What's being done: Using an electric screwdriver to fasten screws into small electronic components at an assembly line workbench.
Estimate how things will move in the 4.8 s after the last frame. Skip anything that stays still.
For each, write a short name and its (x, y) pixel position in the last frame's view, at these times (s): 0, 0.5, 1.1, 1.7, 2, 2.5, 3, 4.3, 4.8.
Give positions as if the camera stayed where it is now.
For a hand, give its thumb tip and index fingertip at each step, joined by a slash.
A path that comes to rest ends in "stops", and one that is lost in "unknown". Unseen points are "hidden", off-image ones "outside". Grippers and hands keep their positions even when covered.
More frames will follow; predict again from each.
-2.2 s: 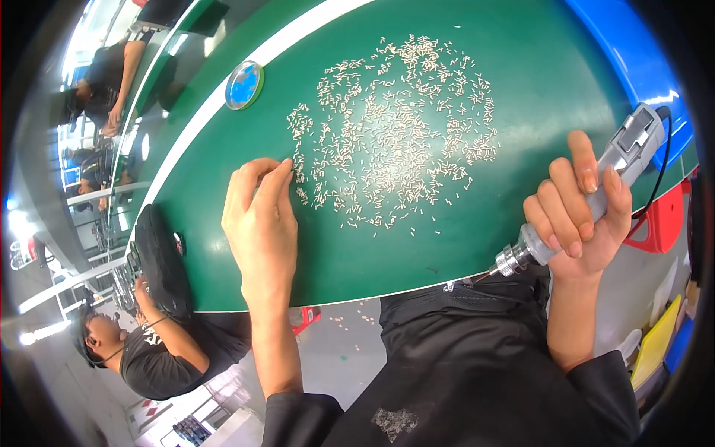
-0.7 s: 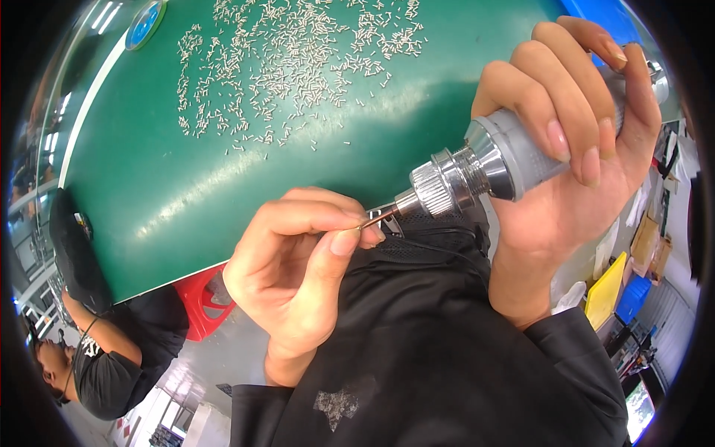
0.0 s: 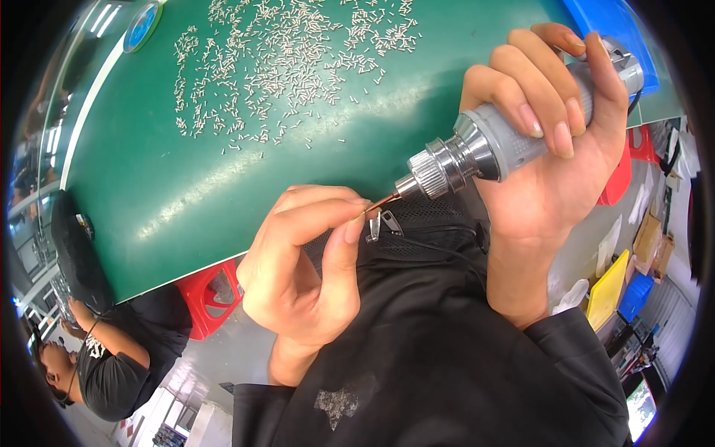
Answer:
grey electric screwdriver: (520, 132) (531, 109) (570, 80) (558, 84) (560, 83) (550, 89) (530, 130) (405, 203) (474, 137)
small black and red electronic component: hidden hidden hidden hidden hidden (151, 156) (162, 212) (266, 198) (277, 214)
tiny silver screw: (365, 211) (366, 190) hidden hidden hidden (415, 148) (402, 203) hidden hidden
left hand: (347, 211)/(344, 201) (361, 211)/(320, 152) outside unknown
right hand: (601, 48)/(587, 55) (596, 38)/(581, 42) (565, 53)/(554, 63) (539, 68)/(535, 70) (544, 74)/(538, 76) (579, 52)/(561, 59) (584, 64)/(570, 79) (353, 219)/(350, 227) unknown

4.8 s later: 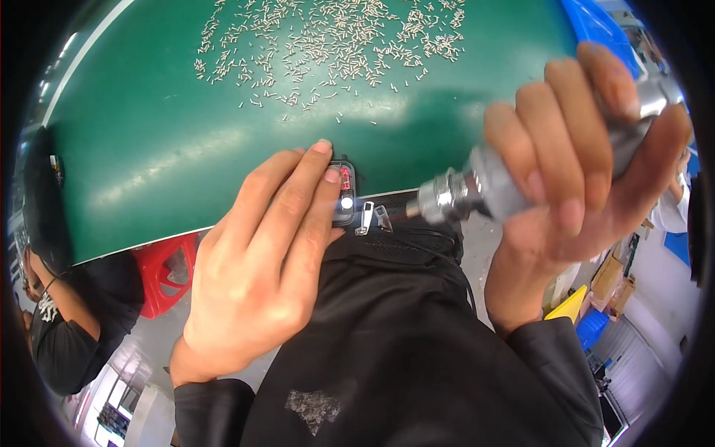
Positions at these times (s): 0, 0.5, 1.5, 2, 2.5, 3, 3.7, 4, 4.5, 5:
grey electric screwdriver: (542, 168) (491, 101) (451, 123) (606, 122) (553, 128) (563, 131) (562, 130) (558, 129) (556, 134) (578, 134)
small black and red electronic component: (342, 192) (349, 190) (340, 192) (139, 156) (59, 174) stops
tiny silver screw: hidden hidden hidden hidden hidden hidden hidden hidden (188, 98) (392, 182)
left hand: (313, 230)/(331, 175) (321, 231)/(337, 176) (315, 220)/(321, 171) (146, 182)/(121, 150) (177, 104)/(173, 84) (189, 80)/(190, 67) (153, 102)/(155, 109) (167, 92)/(167, 88) (175, 98)/(175, 100) (386, 173)/(396, 190)

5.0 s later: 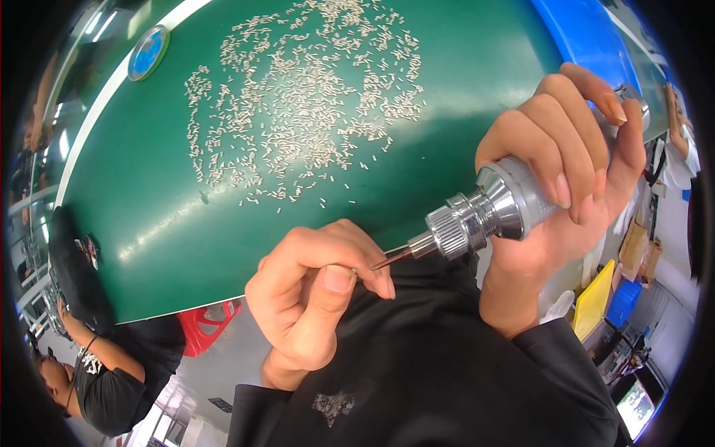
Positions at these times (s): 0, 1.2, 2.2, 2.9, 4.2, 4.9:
grey electric screwdriver: (536, 179) (553, 149) (550, 147) (560, 217) (610, 194) (597, 174)
small black and red electronic component: hidden hidden outside (509, 160) (476, 195) (471, 200)
tiny silver screw: (355, 270) (409, 205) (474, 200) (470, 284) hidden hidden
left hand: (345, 272)/(364, 270) (252, 216)/(239, 211) outside (428, 183)/(466, 144) (420, 212)/(455, 183) (429, 210)/(464, 181)
right hand: (631, 103)/(617, 121) (588, 114)/(575, 125) (540, 133)/(535, 143) (560, 209)/(546, 220) (673, 186)/(643, 170) (666, 157)/(624, 152)

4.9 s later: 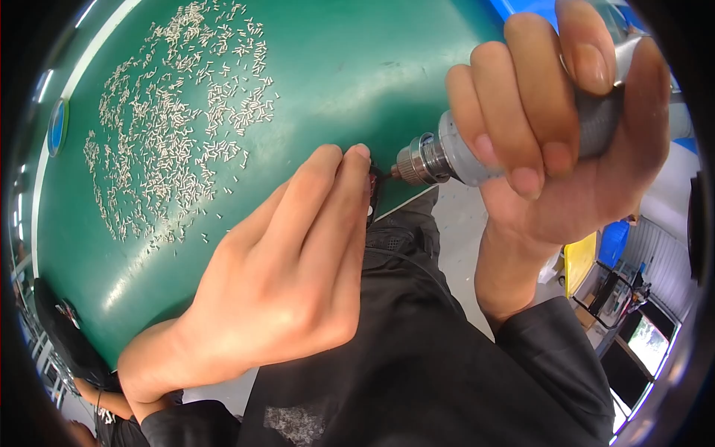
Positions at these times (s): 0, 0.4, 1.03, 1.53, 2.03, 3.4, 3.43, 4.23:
grey electric screwdriver: (536, 134) (526, 140) (512, 91) (503, 98) (509, 102) (486, 110) (484, 113) (447, 248)
small black and red electronic component: (370, 196) (371, 182) (97, 258) (61, 287) stops
left hand: (321, 218)/(348, 177) (317, 214)/(347, 169) (95, 281)/(72, 250) (86, 167)/(83, 154) (88, 158)/(85, 147) (176, 290)/(173, 269) (185, 292)/(183, 272) (245, 328)/(255, 317)

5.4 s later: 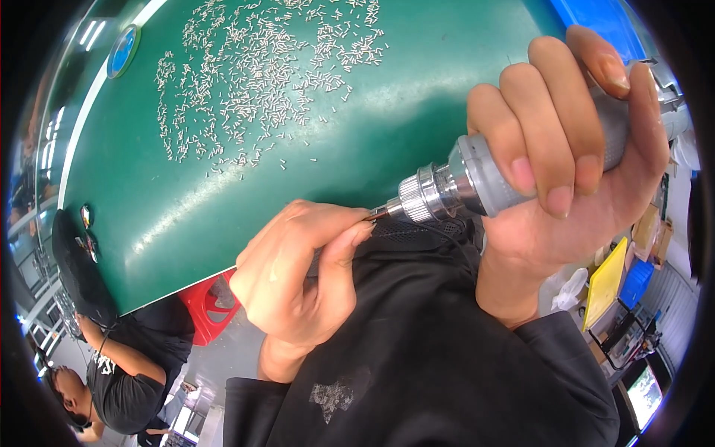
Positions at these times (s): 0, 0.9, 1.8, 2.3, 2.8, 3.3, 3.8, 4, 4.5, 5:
grey electric screwdriver: (531, 156) (536, 137) (563, 112) (560, 117) (552, 148) (550, 187) (541, 193) (555, 186) (642, 145) (643, 109)
small black and red electronic component: hidden hidden outside outside (417, 54) (463, 115) (477, 140) (471, 148) (469, 167) (470, 155)
tiny silver screw: (370, 218) (360, 207) (422, 193) (434, 202) (434, 250) (432, 293) hidden hidden hidden hidden
left hand: (355, 213)/(348, 217) (362, 209)/(346, 165) outside outside (367, 62)/outside (429, 135)/(468, 93) (440, 172)/(475, 127) (435, 178)/(466, 132) (431, 184)/(456, 147) (424, 187)/(456, 140)
right hand: (642, 79)/(624, 100) (621, 68)/(602, 77) (568, 90)/(551, 100) (555, 107)/(540, 117) (558, 128)/(545, 144) (542, 164)/(527, 185) (516, 182)/(503, 195) (533, 179)/(519, 191) unknown

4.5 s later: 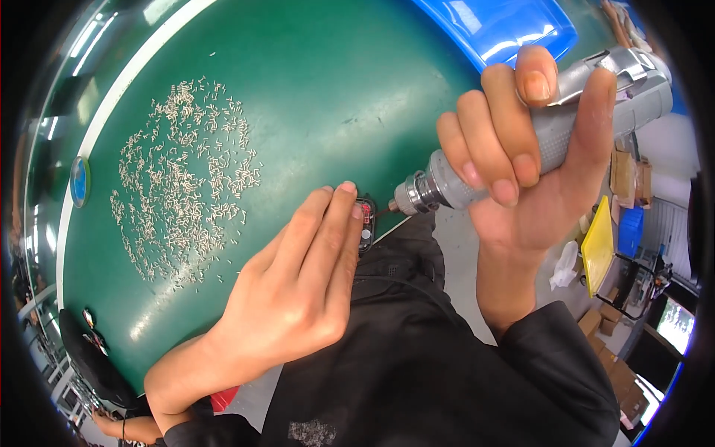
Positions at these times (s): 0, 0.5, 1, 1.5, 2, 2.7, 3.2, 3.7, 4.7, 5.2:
grey electric screwdriver: (525, 145) (505, 104) (502, 127) (500, 100) (466, 126) (466, 124) (471, 125) (467, 141) (451, 174) (454, 162)
small black and red electronic component: (365, 221) (363, 211) (377, 225) (160, 247) (94, 309) stops
tiny silver screw: hidden hidden hidden hidden hidden hidden (316, 269) (327, 263) (314, 276) (322, 254)
left hand: (329, 250)/(338, 214) (323, 255)/(336, 208) (355, 265)/(371, 220) (156, 288)/(127, 266) (120, 236)/(111, 226) (134, 244)/(122, 245) (306, 280)/(301, 274) (316, 273)/(313, 271) (307, 269)/(299, 274) (307, 257)/(305, 252)
right hand: (612, 92)/(550, 111) (559, 27)/(506, 80) (429, 171)/(442, 176) (509, 66)/(485, 92) (486, 77)/(473, 100) (485, 70)/(480, 88) (506, 61)/(499, 79) (508, 74)/(490, 78) (533, 76)/(507, 104) (534, 71)/(514, 90)

